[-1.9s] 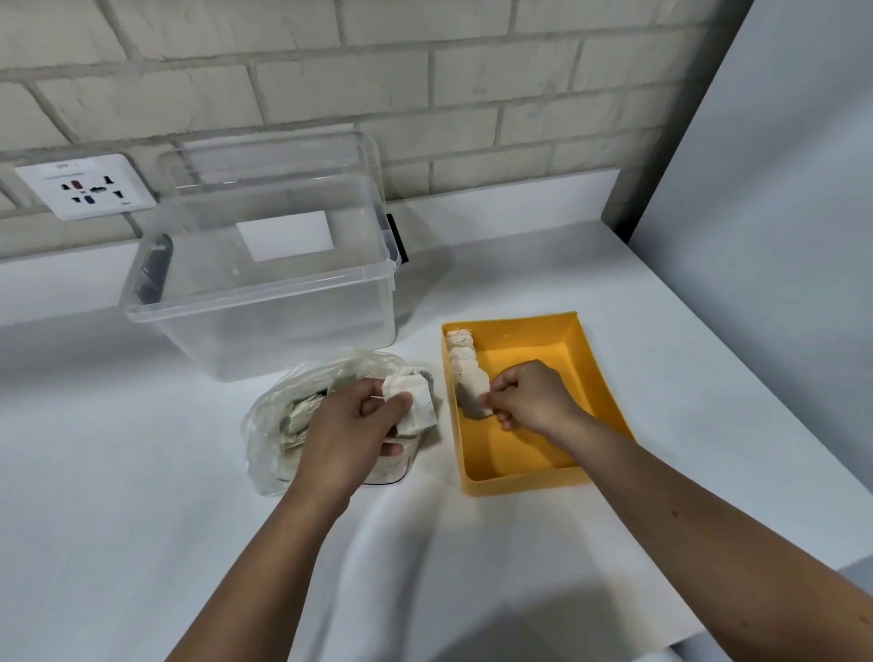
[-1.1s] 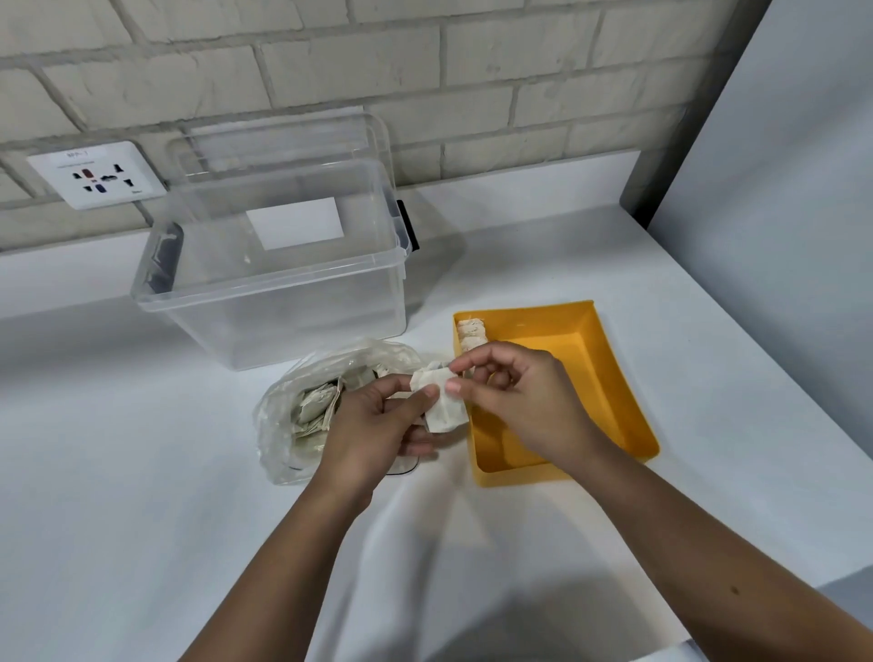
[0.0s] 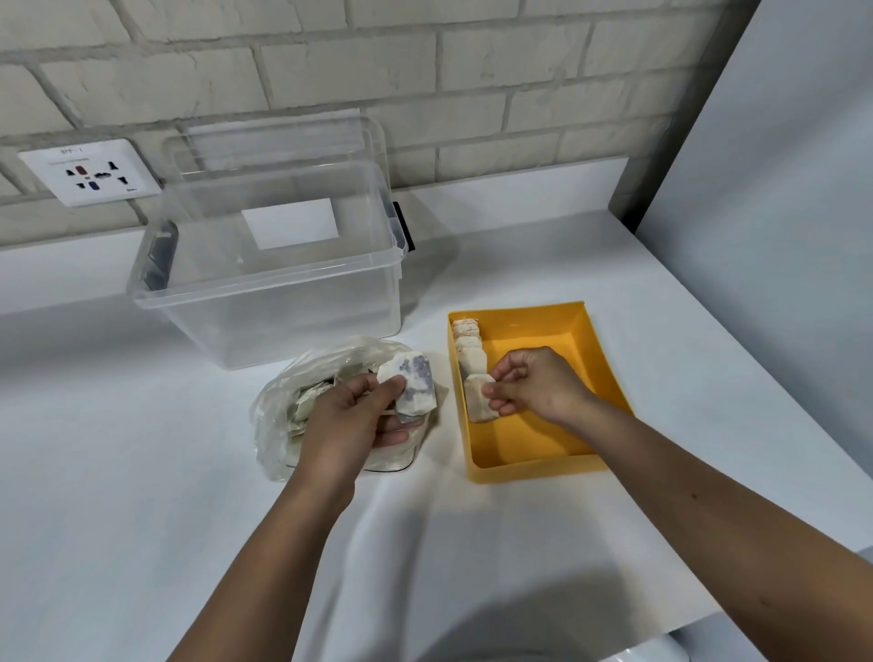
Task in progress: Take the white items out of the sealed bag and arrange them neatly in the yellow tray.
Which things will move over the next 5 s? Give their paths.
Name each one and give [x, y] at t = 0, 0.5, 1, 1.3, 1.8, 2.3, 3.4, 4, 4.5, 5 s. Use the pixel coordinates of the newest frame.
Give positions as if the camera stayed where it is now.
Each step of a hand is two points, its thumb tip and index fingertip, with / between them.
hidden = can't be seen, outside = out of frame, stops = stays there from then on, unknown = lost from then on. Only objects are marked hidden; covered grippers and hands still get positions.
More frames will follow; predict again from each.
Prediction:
white tea bag: [412, 382] [424, 389] [450, 396] [460, 396] [479, 403] [475, 394] [475, 382] hidden hidden hidden
small stack of white tea bags: [409, 384] [421, 389] [435, 395] [425, 396] [421, 402] [423, 396] [479, 413] [477, 407] hidden hidden
left hand: [403, 381]/[403, 391] [413, 386]/[413, 397] [437, 390]/[435, 393] [432, 390]/[430, 400] [416, 391]/[419, 398] [418, 386]/[420, 396] [400, 393]/[403, 395] [300, 381]/[307, 378] [348, 425]/[351, 425] [344, 417]/[337, 428]
right hand: [486, 394]/[492, 383] [473, 381]/[485, 366] [451, 384]/[463, 374] [470, 384]/[474, 377] [478, 393]/[488, 387] [469, 389]/[483, 374] [478, 407]/[488, 401] [463, 371]/[476, 342] [382, 397]/[370, 386] [385, 412]/[370, 386]

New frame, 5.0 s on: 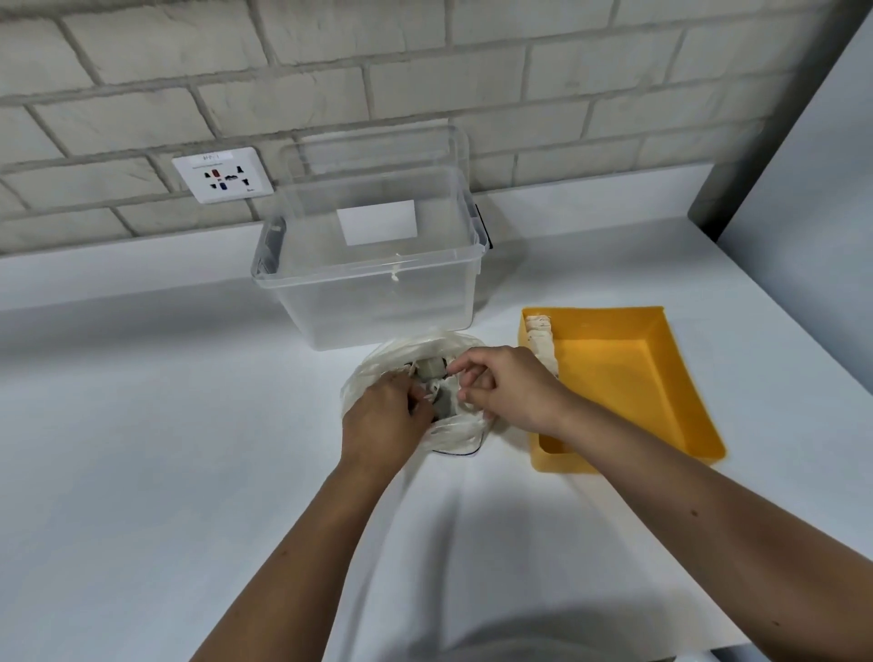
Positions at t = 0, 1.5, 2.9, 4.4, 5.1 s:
bunch of white tea bags: hidden [412, 381] [387, 386] [396, 391] [393, 392]
left hand: [421, 396]/[414, 406] [398, 377]/[406, 395] [373, 384]/[381, 388] [378, 385]/[380, 386] [376, 394]/[376, 394]
right hand: [460, 395]/[448, 370] [442, 390]/[445, 382] [444, 367]/[438, 366] [437, 402]/[444, 399] [442, 392]/[446, 395]

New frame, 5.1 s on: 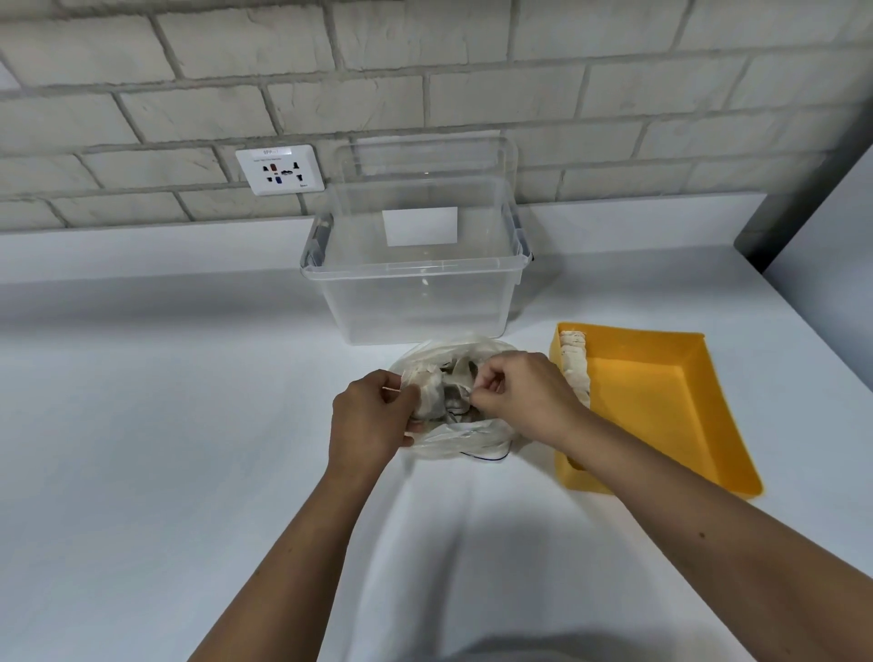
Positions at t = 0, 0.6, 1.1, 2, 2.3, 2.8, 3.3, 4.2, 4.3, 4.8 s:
bunch of white tea bags: [426, 392] [499, 389] [498, 401] [416, 400] [423, 393] [418, 393] [401, 390] [437, 399] [429, 397] [406, 389]
white tea bag: hidden hidden hidden [466, 374] [450, 400] hidden hidden hidden hidden hidden
left hand: [409, 392]/[409, 392] [496, 396]/[497, 405] [498, 391]/[508, 399] [401, 389]/[410, 394] [427, 391]/[437, 387] [408, 391]/[413, 395] [389, 384]/[393, 388] [443, 399]/[444, 393] [426, 398]/[431, 394] [397, 386]/[404, 386]
right hand: [473, 397]/[477, 400] [528, 415]/[535, 415] [517, 404]/[517, 399] [466, 367]/[475, 375] [452, 395]/[458, 402] [456, 373]/[453, 374] [442, 393]/[447, 383] [438, 383]/[449, 371] [441, 370]/[450, 369] [441, 389]/[442, 381]

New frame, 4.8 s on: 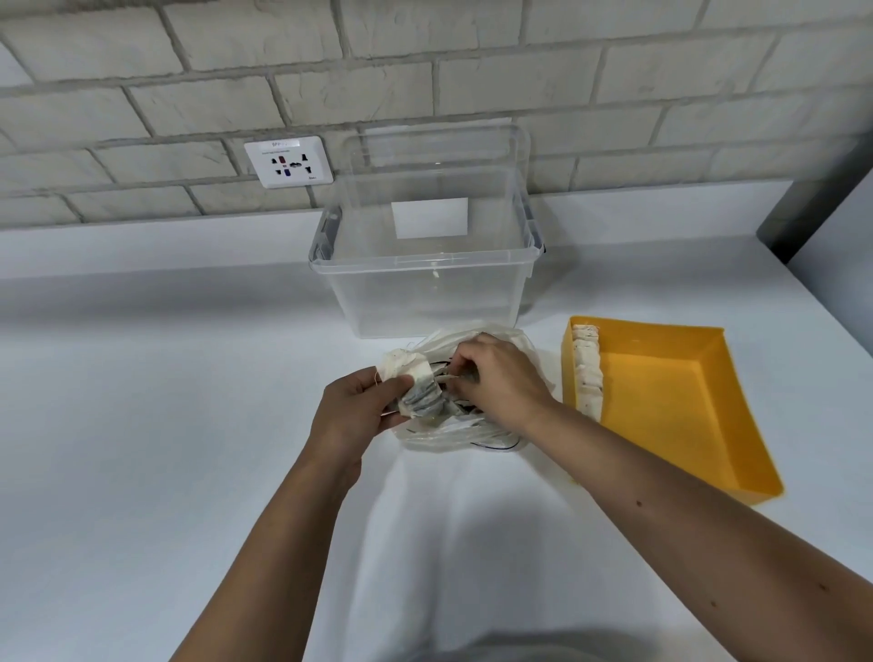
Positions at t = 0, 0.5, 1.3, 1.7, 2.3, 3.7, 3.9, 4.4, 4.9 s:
bunch of white tea bags: [415, 384] [498, 373] [540, 388] [546, 397] [565, 397] [560, 394] [554, 395] [529, 386] [536, 391]
white tea bag: hidden [609, 364] [589, 420] [588, 411] hidden hidden hidden hidden hidden
white tea bag: hidden hidden hidden hidden hidden hidden [578, 388] [590, 415] [589, 428]
left hand: [406, 381]/[413, 380] [493, 372]/[500, 374] [537, 383]/[547, 376] [545, 389]/[549, 386] [561, 390]/[567, 387] [554, 380]/[560, 387] [556, 381]/[561, 390] [521, 377]/[525, 377] [526, 382]/[533, 382]
right hand: [450, 384]/[452, 376] [621, 351]/[615, 346] [583, 433]/[588, 401] [584, 411]/[590, 375] [586, 375]/[592, 369] [582, 365]/[580, 365] [584, 363]/[580, 365] [610, 407]/[610, 410] [591, 431]/[599, 413]

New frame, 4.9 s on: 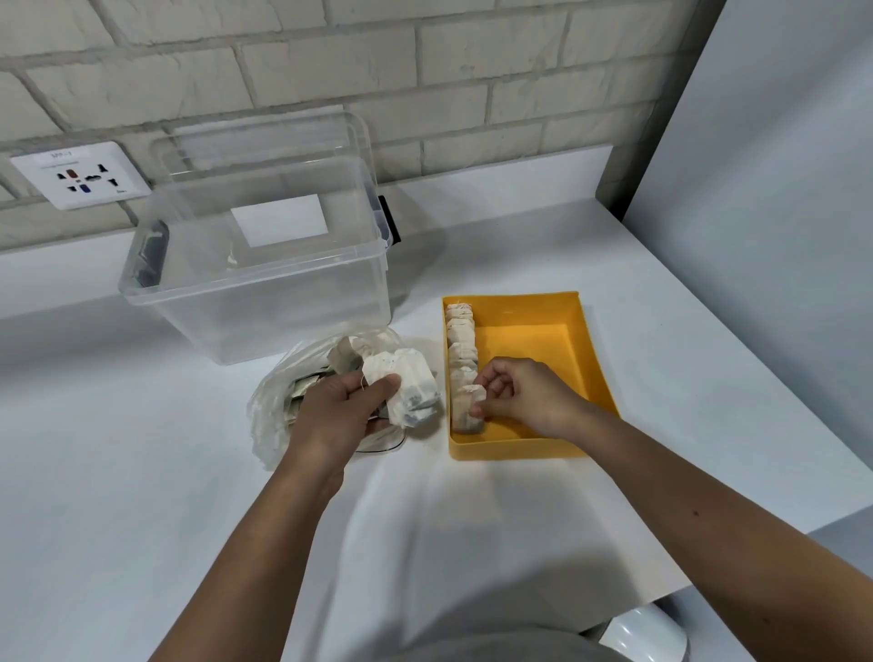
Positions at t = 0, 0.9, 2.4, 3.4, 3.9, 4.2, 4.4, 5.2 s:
bunch of white tea bags: [405, 386] [428, 391] [436, 419] [428, 394] [429, 391] [417, 404] [398, 389] [412, 388]
white tea bag: hidden [444, 382] [469, 403] hidden hidden hidden hidden hidden
white tea bag: hidden hidden hidden [448, 396] [452, 378] [464, 365] [480, 403] [477, 430]
left hand: [394, 379]/[400, 378] [416, 382]/[422, 379] [434, 409]/[441, 408] [423, 380]/[432, 384] [452, 418]/[445, 394] [428, 422]/[424, 401] [409, 406]/[403, 390] [426, 404]/[422, 384]
right hand: [469, 410]/[475, 391] [447, 375]/[455, 371] [463, 431]/[487, 414] [455, 378]/[464, 382] [460, 366]/[461, 380] [475, 356]/[473, 368] [487, 388]/[494, 398] [452, 376]/[464, 377]

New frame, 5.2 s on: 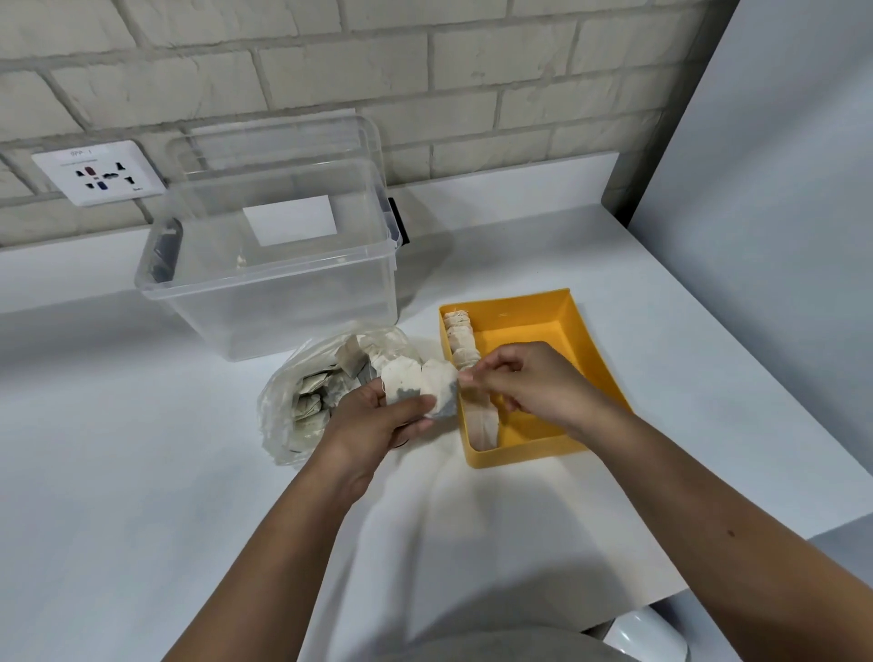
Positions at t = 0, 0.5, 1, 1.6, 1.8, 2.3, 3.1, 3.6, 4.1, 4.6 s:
bunch of white tea bags: [419, 386] [433, 392] [416, 405] [425, 401] [435, 390] [420, 387] hidden hidden hidden hidden
white tea bag: [439, 388] [454, 395] [485, 425] [479, 426] [479, 426] hidden hidden hidden hidden hidden
white tea bag: hidden hidden hidden hidden [438, 390] [485, 395] [480, 423] stops
white tea bag: hidden hidden hidden hidden hidden [420, 387] [458, 360] [502, 326] [489, 328] [488, 328]
left hand: [432, 402]/[429, 382] [443, 399]/[445, 386] [424, 405]/[434, 401] [418, 389]/[438, 395] [439, 381]/[447, 386] [410, 369]/[433, 379] [459, 359]/[463, 368] [444, 321]/[448, 321] [452, 337]/[450, 327] [410, 318]/[411, 307]
right hand: [459, 375]/[471, 377] [469, 386]/[468, 398] [486, 428]/[500, 432] [468, 377]/[481, 368] [443, 393]/[461, 388] [489, 390]/[505, 388] [468, 381]/[471, 369] [509, 322]/[513, 325] [494, 326]/[500, 324] [498, 317]/[511, 312]

